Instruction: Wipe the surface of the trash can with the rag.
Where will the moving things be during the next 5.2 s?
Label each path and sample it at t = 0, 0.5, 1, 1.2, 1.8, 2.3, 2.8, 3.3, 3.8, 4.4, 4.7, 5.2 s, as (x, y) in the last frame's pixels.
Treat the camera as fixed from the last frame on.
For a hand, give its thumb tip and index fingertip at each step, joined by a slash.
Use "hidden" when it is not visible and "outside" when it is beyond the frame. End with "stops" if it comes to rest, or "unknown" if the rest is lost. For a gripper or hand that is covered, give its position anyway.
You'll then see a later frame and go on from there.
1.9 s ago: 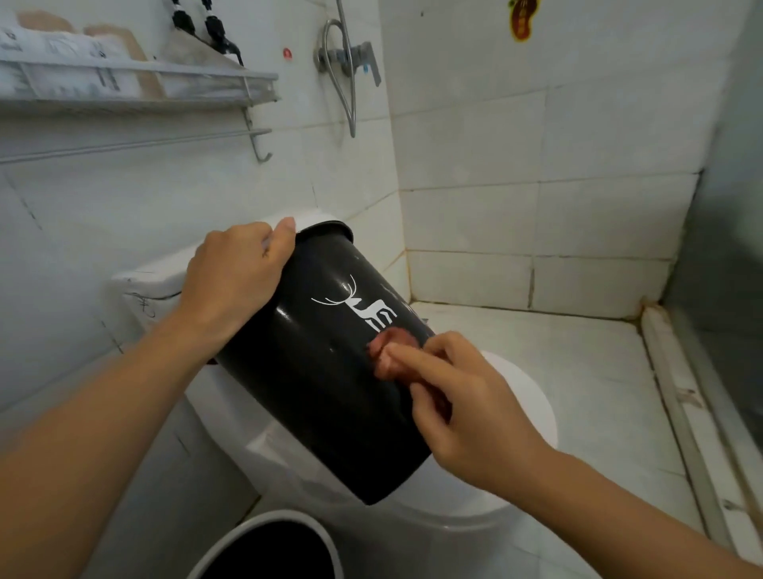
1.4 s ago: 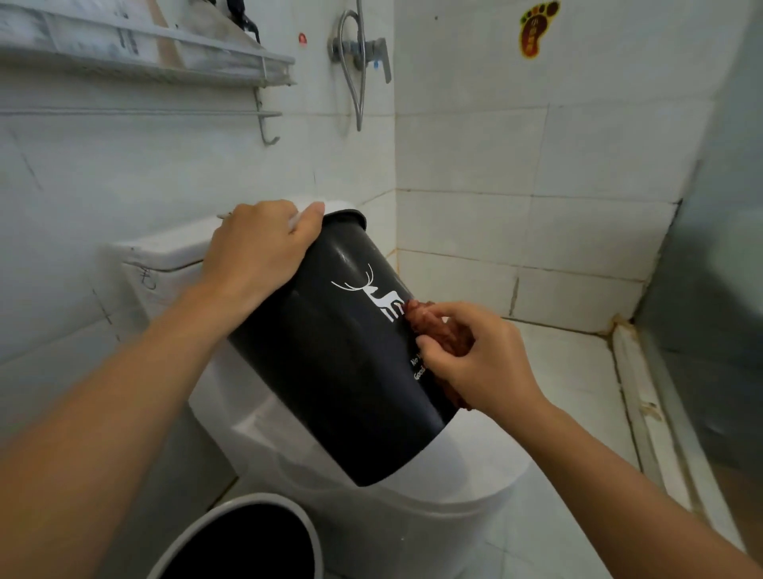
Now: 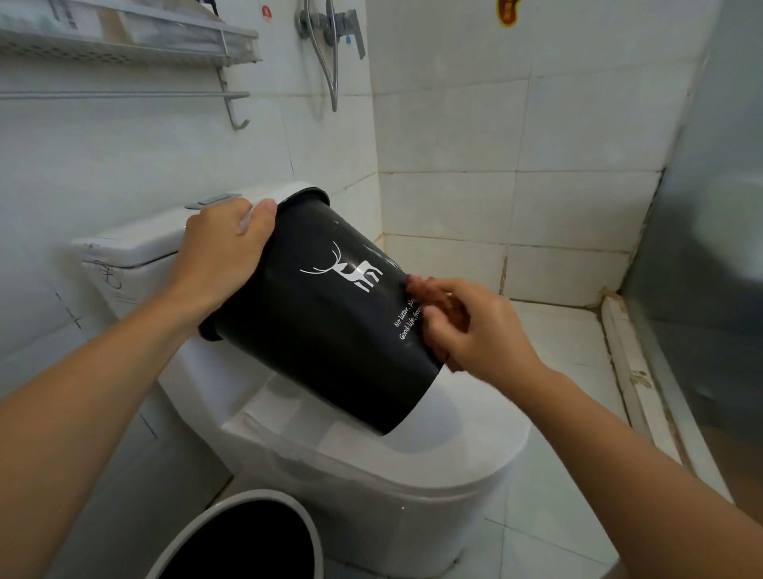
black trash can with white deer print: (324, 310) (333, 316) (335, 314) (337, 315) (342, 314) (349, 316) (343, 316) (347, 316) (347, 317) (342, 317) (349, 319) (358, 319)
reddish-brown rag: (436, 308) (453, 304) (448, 323) (453, 325) (471, 310) (447, 285) (453, 296) (453, 295) (452, 296) (450, 300) (441, 310) (479, 300)
left hand: (268, 198)/(234, 237) (270, 198)/(238, 238) (284, 193)/(251, 234) (291, 191)/(256, 232) (288, 191)/(256, 233) (292, 189)/(257, 231) (287, 191)/(254, 233) (292, 190)/(257, 231) (295, 189)/(257, 230) (284, 190)/(253, 232) (303, 190)/(267, 227) (303, 191)/(266, 230)
right hand: (428, 311)/(417, 295) (449, 298)/(441, 299) (456, 311)/(425, 284) (455, 337)/(430, 282) (474, 297)/(471, 289) (484, 273)/(461, 249) (459, 280)/(447, 282) (459, 291)/(458, 260) (449, 300)/(443, 281) (448, 311)/(449, 296) (441, 320)/(440, 296) (474, 300)/(474, 290)

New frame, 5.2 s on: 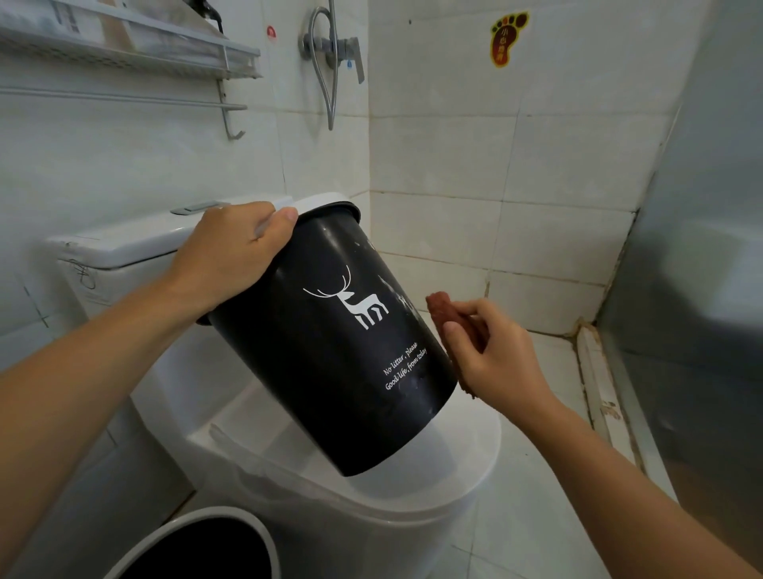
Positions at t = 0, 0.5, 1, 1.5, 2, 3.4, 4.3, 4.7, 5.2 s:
black trash can with white deer print: (334, 337) (334, 338) (335, 349) (355, 335) (356, 331) (354, 334) (350, 330) (335, 331) (334, 329)
reddish-brown rag: (453, 325) (432, 341) (409, 310) (395, 249) (415, 251) (391, 256) (383, 268) (385, 287) (403, 293)
left hand: (288, 208)/(249, 242) (286, 209)/(255, 239) (321, 191)/(302, 219) (339, 200)/(323, 223) (343, 199)/(327, 227) (336, 201)/(309, 233) (320, 197)/(298, 230) (312, 192)/(287, 225) (307, 189)/(285, 223)
right hand: (448, 324)/(449, 315) (420, 349)/(423, 338) (401, 329)/(404, 297) (390, 257)/(394, 233) (406, 261)/(410, 239) (388, 269)/(386, 239) (376, 281)/(376, 255) (378, 298)/(379, 279) (398, 304)/(399, 288)

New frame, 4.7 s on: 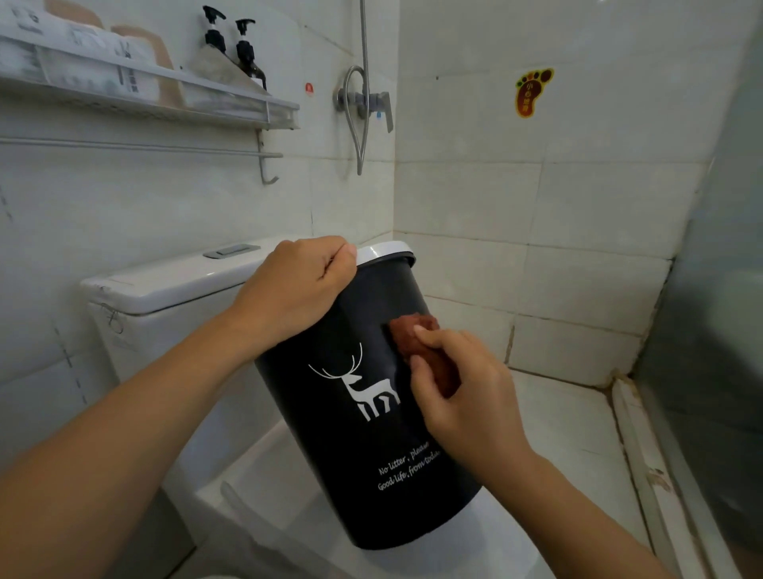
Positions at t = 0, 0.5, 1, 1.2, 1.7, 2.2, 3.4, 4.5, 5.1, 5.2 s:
reddish-brown rag: (422, 346) (440, 351) (457, 359) (412, 366) (409, 352) (462, 339) (471, 359) (434, 338) (420, 357) (424, 352)
left hand: (349, 245)/(321, 278) (344, 242)/(320, 276) (342, 242)/(318, 276) (351, 243)/(327, 277) (349, 243)/(325, 276) (339, 242)/(318, 276) (334, 239)/(321, 273) (329, 241)/(315, 272) stops
right hand: (414, 359)/(415, 337) (434, 364)/(435, 345) (447, 362)/(450, 353) (404, 382)/(407, 356) (406, 367)/(406, 340) (452, 338)/(449, 323) (464, 337)/(461, 336) (428, 358)/(441, 339) (411, 372)/(427, 343) (418, 364)/(430, 341)

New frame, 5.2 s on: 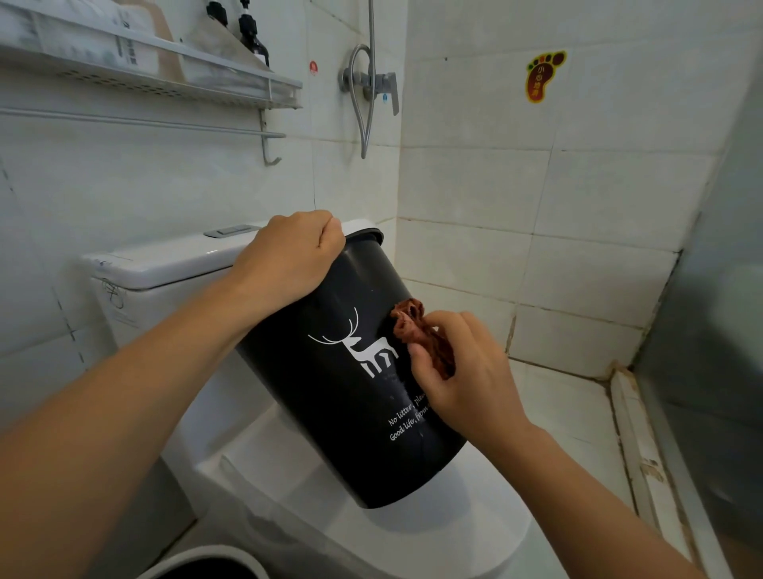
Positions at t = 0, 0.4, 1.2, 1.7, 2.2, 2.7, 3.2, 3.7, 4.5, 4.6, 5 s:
black trash can with white deer print: (353, 362) (346, 361) (360, 368) (368, 377) (367, 376) (365, 381) (390, 379) (391, 382) (375, 372) (371, 372) (367, 371)
reddish-brown rag: (420, 334) (364, 399) (400, 342) (351, 319) (442, 318) (422, 327) (406, 327) (438, 300) (454, 321) (452, 324) (456, 336)
left hand: (326, 222)/(315, 250) (315, 224)/(305, 252) (344, 222)/(324, 256) (356, 223)/(335, 261) (330, 231)/(320, 266) (378, 227)/(350, 251) (385, 242)/(376, 266) (378, 244)/(368, 272) (353, 237)/(352, 263) (349, 238)/(346, 262) (342, 240)/(317, 267)
right hand: (413, 346)/(426, 324) (381, 410)/(390, 413) (403, 356)/(405, 351) (365, 329)/(364, 311) (436, 313)/(432, 301) (426, 333)/(428, 320) (414, 343)/(413, 330) (440, 301)/(434, 290) (447, 316)/(441, 305) (444, 320)/(438, 309) (442, 328)/(440, 317)

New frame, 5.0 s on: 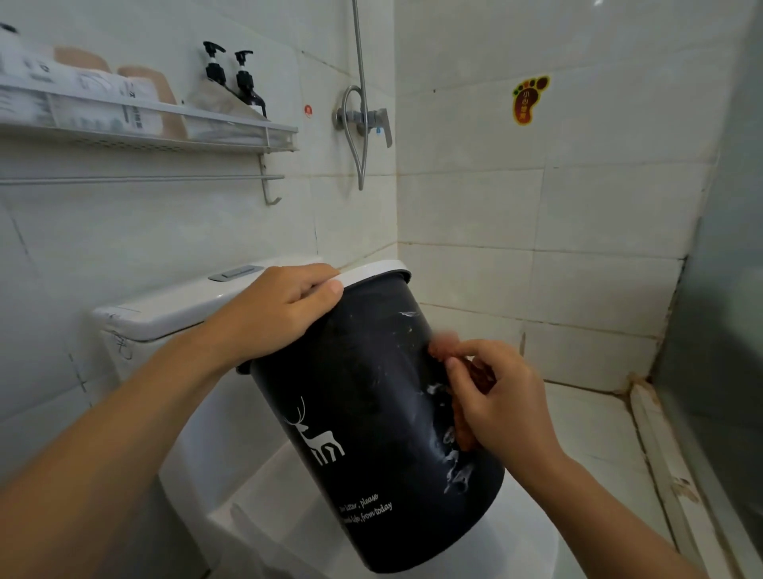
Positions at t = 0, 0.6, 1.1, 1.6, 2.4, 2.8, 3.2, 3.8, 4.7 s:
black trash can with white deer print: (373, 412) (375, 414) (383, 421) (387, 423) (370, 409) (360, 405) (358, 408) (349, 402) (353, 400)
reddish-brown rag: (460, 370) (377, 360) (399, 334) (404, 329) (404, 361) (409, 390) (435, 400) (424, 417) (418, 445)
left hand: (340, 283)/(317, 310) (368, 266)/(338, 301) (366, 268)/(337, 302) (384, 266)/(357, 303) (350, 257)/(335, 297) (344, 258)/(322, 295) (346, 256)/(324, 293) (336, 257)/(316, 295) (344, 256)/(328, 295)
right hand: (446, 361)/(443, 352) (397, 374)/(393, 354) (410, 351)/(407, 328) (408, 338)/(402, 322) (403, 375)/(398, 359) (421, 416)/(406, 384) (443, 440)/(430, 390) (439, 447)/(421, 419) (430, 468)/(417, 445)

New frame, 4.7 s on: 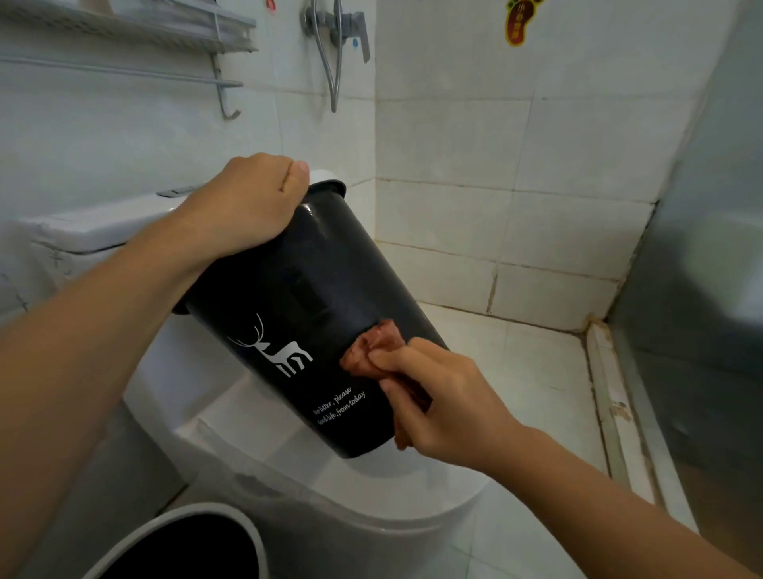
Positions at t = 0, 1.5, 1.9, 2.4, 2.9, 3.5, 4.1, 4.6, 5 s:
black trash can with white deer print: (312, 315) (312, 316) (307, 318) (303, 317) (322, 324) (321, 328) (316, 322) stops
reddish-brown rag: (374, 355) (392, 319) (396, 313) (333, 294) (357, 271) (361, 258) (393, 289) (378, 296) (420, 246)
left hand: (300, 161)/(284, 205) (310, 162)/(281, 204) (294, 165)/(271, 206) (297, 163)/(276, 205) (317, 169)/(290, 209) (306, 173)/(273, 212) (288, 167)/(259, 208) (290, 167)/(265, 209) (296, 167)/(271, 207)
right hand: (385, 376)/(373, 355) (401, 328)/(385, 305) (393, 310)/(388, 277) (349, 313)/(342, 286) (367, 282)/(358, 258) (366, 267)/(361, 244) (415, 308)/(384, 250) (382, 305)/(388, 276) (406, 259)/(438, 248)

